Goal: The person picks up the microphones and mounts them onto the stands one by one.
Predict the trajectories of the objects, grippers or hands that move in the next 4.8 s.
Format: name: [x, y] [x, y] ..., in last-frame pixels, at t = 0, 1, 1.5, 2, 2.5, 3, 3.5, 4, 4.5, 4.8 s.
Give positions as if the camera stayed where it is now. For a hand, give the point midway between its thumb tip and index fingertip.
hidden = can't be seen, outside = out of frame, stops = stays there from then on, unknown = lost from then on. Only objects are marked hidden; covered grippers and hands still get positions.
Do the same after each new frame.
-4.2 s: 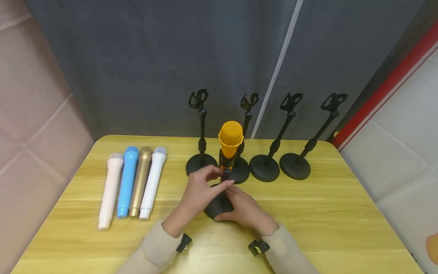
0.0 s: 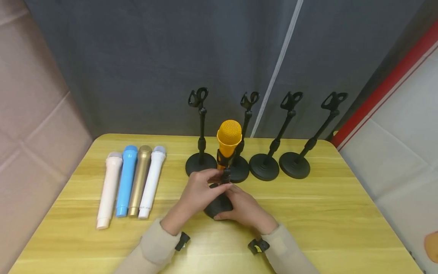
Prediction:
orange microphone on black stand: [224, 164] [225, 164] [225, 164] [225, 164] [225, 163] [225, 163] [238, 174] [260, 184] [288, 182] [301, 180]
left hand: [230, 182] [229, 183] [230, 182] [227, 188] [217, 205] [218, 207] [227, 216] [244, 225] [264, 221] [275, 220]
right hand: [216, 201] [216, 202] [216, 202] [215, 201] [216, 203] [218, 205] [228, 216] [245, 227] [264, 227] [275, 225]

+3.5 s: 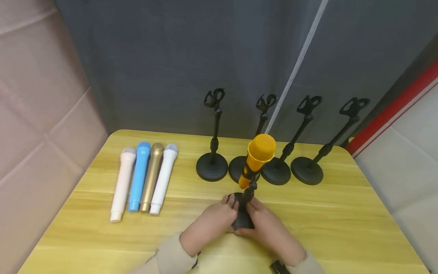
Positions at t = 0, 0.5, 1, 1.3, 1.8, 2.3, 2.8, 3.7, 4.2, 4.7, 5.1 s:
orange microphone on black stand: [251, 177] [273, 188] [302, 188] [317, 186] [328, 184] [335, 179] [349, 173] [376, 162] [381, 159] stops
left hand: [237, 219] [254, 228] [274, 226] [286, 225] [296, 227] [303, 221] [316, 214] [342, 208] [348, 203] [345, 208] [311, 217]
right hand: [238, 218] [255, 231] [275, 232] [286, 230] [299, 228] [306, 222] [320, 213] [344, 200] [350, 197] [345, 196] [325, 195]

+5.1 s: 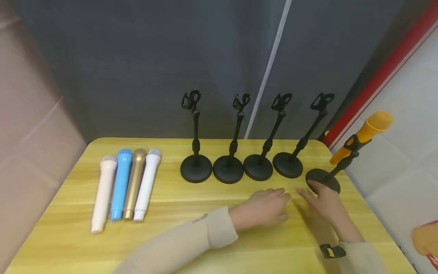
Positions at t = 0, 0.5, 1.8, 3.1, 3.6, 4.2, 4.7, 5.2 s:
white microphone: [146, 184] [146, 184] [146, 184] [149, 184] [150, 183] [155, 177] [156, 178] [160, 177]
black microphone stand: [302, 142] [302, 142] [302, 142] [302, 142] [303, 142] [304, 143] [305, 150] [305, 160]
left hand: [292, 208] [233, 205] [147, 178] [150, 179] [154, 180] [157, 179] [159, 176] [165, 172]
right hand: [304, 186] [281, 200] [304, 160] [309, 138] [303, 139] [301, 143] [302, 151] [300, 162]

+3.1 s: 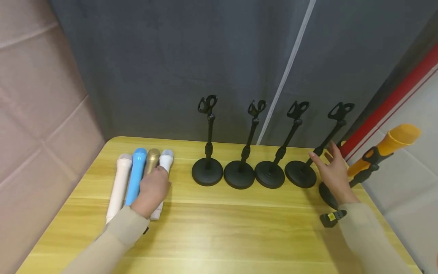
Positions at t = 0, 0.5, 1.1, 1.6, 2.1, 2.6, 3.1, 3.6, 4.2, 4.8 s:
white microphone: [162, 183] [162, 182] [168, 177] [168, 178] [173, 177] [179, 175] [195, 162] [212, 154] [217, 140] [210, 130]
black microphone stand: [318, 151] [319, 151] [319, 152] [320, 159] [320, 170] [312, 181] [297, 184] [272, 181] [251, 183] [226, 185]
left hand: [162, 178] [166, 180] [169, 179] [172, 176] [178, 173] [182, 170] [200, 163] [215, 153] [222, 143] [215, 130]
right hand: [325, 146] [318, 147] [316, 152] [317, 159] [314, 171] [305, 183] [290, 188] [266, 184] [242, 188] [219, 189]

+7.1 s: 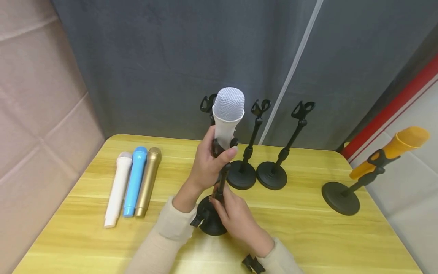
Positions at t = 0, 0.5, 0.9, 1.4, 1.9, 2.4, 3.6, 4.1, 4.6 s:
left hand: [232, 140] [235, 144] [235, 146] [235, 147] [229, 153] [218, 165] [225, 198] stops
right hand: [211, 196] [212, 195] [212, 195] [212, 195] [212, 199] [215, 207] [213, 218] stops

